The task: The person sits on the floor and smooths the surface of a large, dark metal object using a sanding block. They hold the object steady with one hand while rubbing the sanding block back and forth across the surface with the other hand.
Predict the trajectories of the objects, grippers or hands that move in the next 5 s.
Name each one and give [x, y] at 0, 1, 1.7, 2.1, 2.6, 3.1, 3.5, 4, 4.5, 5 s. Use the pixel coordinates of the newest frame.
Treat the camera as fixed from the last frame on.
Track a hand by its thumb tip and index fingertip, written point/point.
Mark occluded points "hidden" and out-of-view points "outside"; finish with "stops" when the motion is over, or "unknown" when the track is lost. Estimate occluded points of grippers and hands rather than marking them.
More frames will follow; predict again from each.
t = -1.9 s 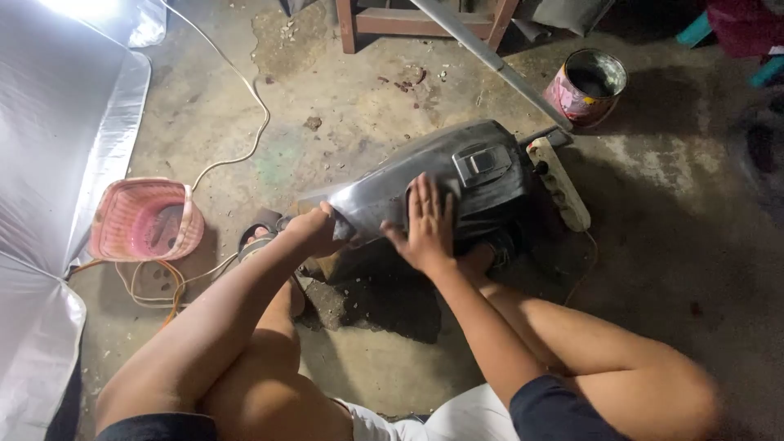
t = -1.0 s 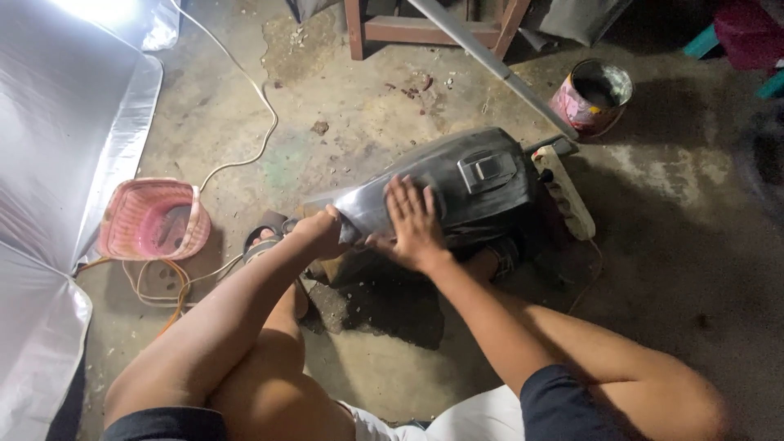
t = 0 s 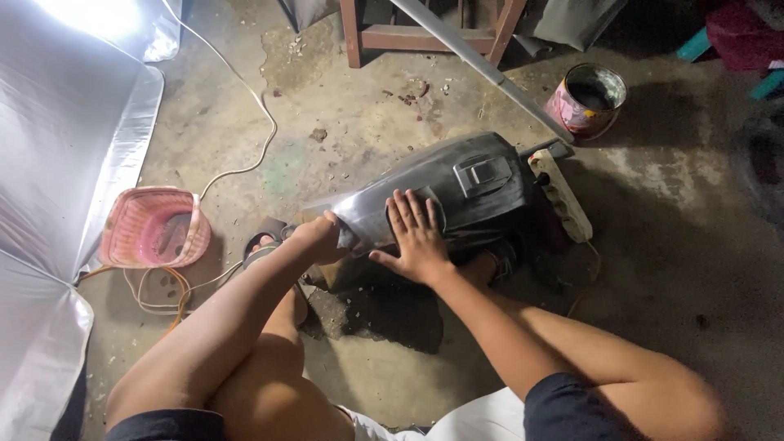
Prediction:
dark sanding pad: [415, 214] [419, 217] [415, 207] [412, 207] [435, 195] [413, 234] [415, 234] [437, 223] [420, 239] [435, 224]
left hand: [345, 250]/[323, 215] [341, 253]/[325, 219] [345, 251]/[325, 215] [344, 252]/[325, 217] [320, 247]/[339, 245] [347, 254]/[327, 217] [346, 254]/[326, 217] [320, 247]/[338, 245] [340, 251]/[320, 219] [343, 254]/[324, 218]
right hand: [369, 258]/[389, 202] [368, 250]/[396, 201] [365, 243]/[392, 188] [367, 240]/[386, 188] [387, 216]/[418, 174] [362, 268]/[391, 216] [367, 271]/[394, 219] [388, 240]/[425, 201] [368, 265]/[403, 220] [383, 245]/[418, 201]

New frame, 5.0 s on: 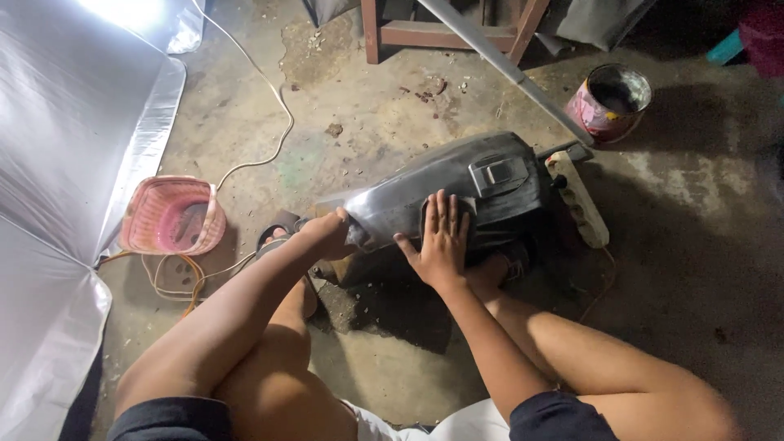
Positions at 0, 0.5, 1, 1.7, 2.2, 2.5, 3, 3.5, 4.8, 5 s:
dark sanding pad: [447, 220] [436, 224] [428, 225] [421, 232] [432, 219] [412, 234] [433, 218] [441, 214] [418, 213] [434, 191]
left hand: [354, 248]/[336, 212] [354, 246]/[335, 213] [361, 247]/[351, 202] stops
right hand: [394, 240]/[431, 197] [381, 252]/[416, 204] [377, 262]/[405, 208] [369, 269]/[399, 215] [384, 246]/[410, 201] [362, 275]/[388, 220] [384, 242]/[411, 199] [391, 234]/[423, 192] [378, 247]/[389, 197] [383, 212]/[411, 172]

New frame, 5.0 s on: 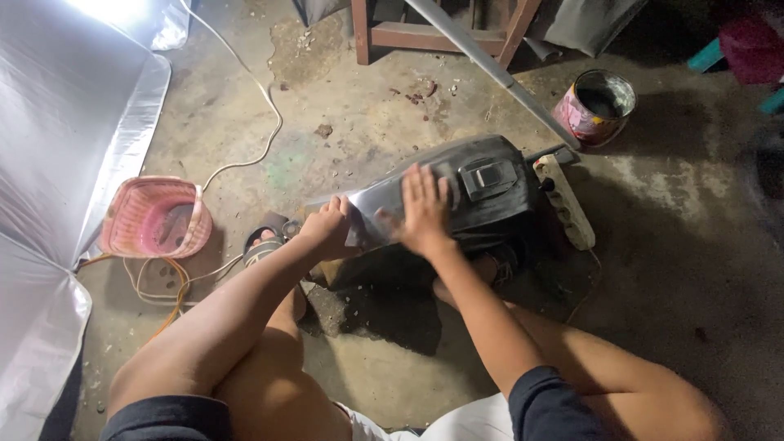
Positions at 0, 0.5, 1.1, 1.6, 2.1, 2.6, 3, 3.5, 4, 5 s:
dark sanding pad: [428, 191] [412, 197] [417, 192] [425, 183] [422, 191] [419, 189] [403, 200] [428, 183] [426, 205] [439, 197]
right hand: [377, 212]/[404, 172] [370, 234]/[383, 181] [373, 230]/[386, 178] [374, 211]/[398, 164] [376, 221]/[388, 176] [373, 217]/[385, 174] [360, 236]/[368, 188] [382, 199]/[399, 163] [377, 237]/[398, 186] [395, 231]/[410, 178]

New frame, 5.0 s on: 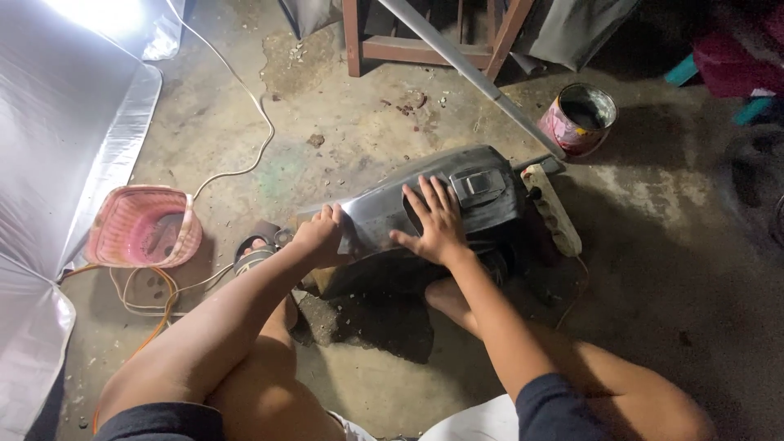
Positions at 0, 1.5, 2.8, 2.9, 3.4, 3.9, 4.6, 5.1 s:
dark sanding pad: [431, 205] [433, 211] [433, 208] [439, 224] [429, 194] [433, 211] [424, 183] [442, 237]
right hand: [388, 238]/[403, 186] [389, 245]/[406, 190] [388, 238]/[407, 188] [395, 255]/[415, 202] [387, 225]/[403, 174] [394, 244]/[409, 192] [382, 209]/[400, 164] [398, 270]/[424, 216]

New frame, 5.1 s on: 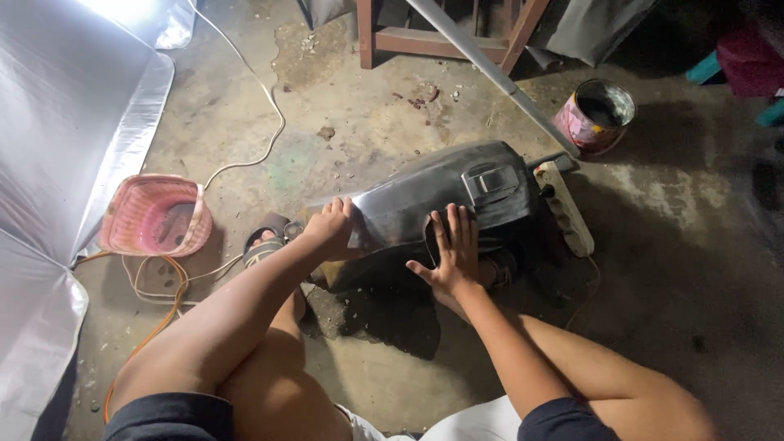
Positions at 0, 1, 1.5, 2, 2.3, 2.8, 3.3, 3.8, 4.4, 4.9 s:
dark metal fuel tank: [429, 214] [428, 216] [426, 215] [418, 219] [418, 219] [418, 219] [418, 218] [412, 220] [424, 222] [425, 206]
dark sanding pad: [451, 234] [414, 229] [433, 203] [420, 208] [420, 206] [389, 198] [392, 205] [394, 197] [399, 207] [425, 178]
left hand: [360, 254]/[344, 198] [358, 254]/[346, 196] [363, 249]/[353, 192] [413, 263]/[417, 217] [468, 237]/[447, 196] [409, 210]/[401, 180] [414, 218]/[409, 185] [421, 208]/[412, 177] [425, 215]/[409, 186] [454, 200]/[448, 155]
right hand: [405, 266]/[433, 213] [372, 264]/[387, 214] [394, 214]/[413, 180] [414, 241]/[414, 195] [475, 196]/[437, 183] [480, 157]/[474, 142] [472, 162]/[475, 147] [468, 159]/[469, 145] [473, 156]/[472, 145] [454, 153]/[450, 141]

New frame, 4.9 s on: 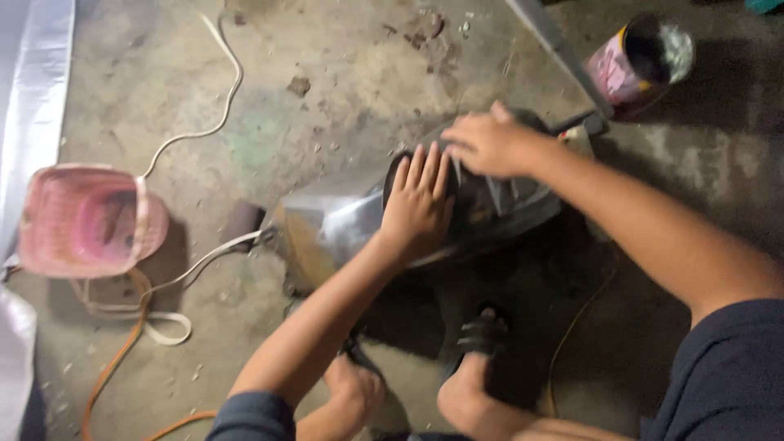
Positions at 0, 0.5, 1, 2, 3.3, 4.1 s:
dark metal fuel tank: [419, 205] [431, 171] [427, 162] [417, 198] [435, 220] [432, 220]
dark sanding pad: [419, 179] [419, 154] [400, 154] [402, 175] [413, 188] [369, 190]
left hand: [450, 204]/[446, 154] [446, 181]/[442, 135] [426, 172]/[414, 134] [429, 189]/[421, 153] [438, 206]/[436, 170] [394, 199]/[381, 169]
right hand: [453, 149]/[450, 133] [483, 129]/[491, 116] [472, 154]/[486, 125] [527, 128]/[527, 149] [555, 191]/[557, 214] [530, 171]/[534, 172]

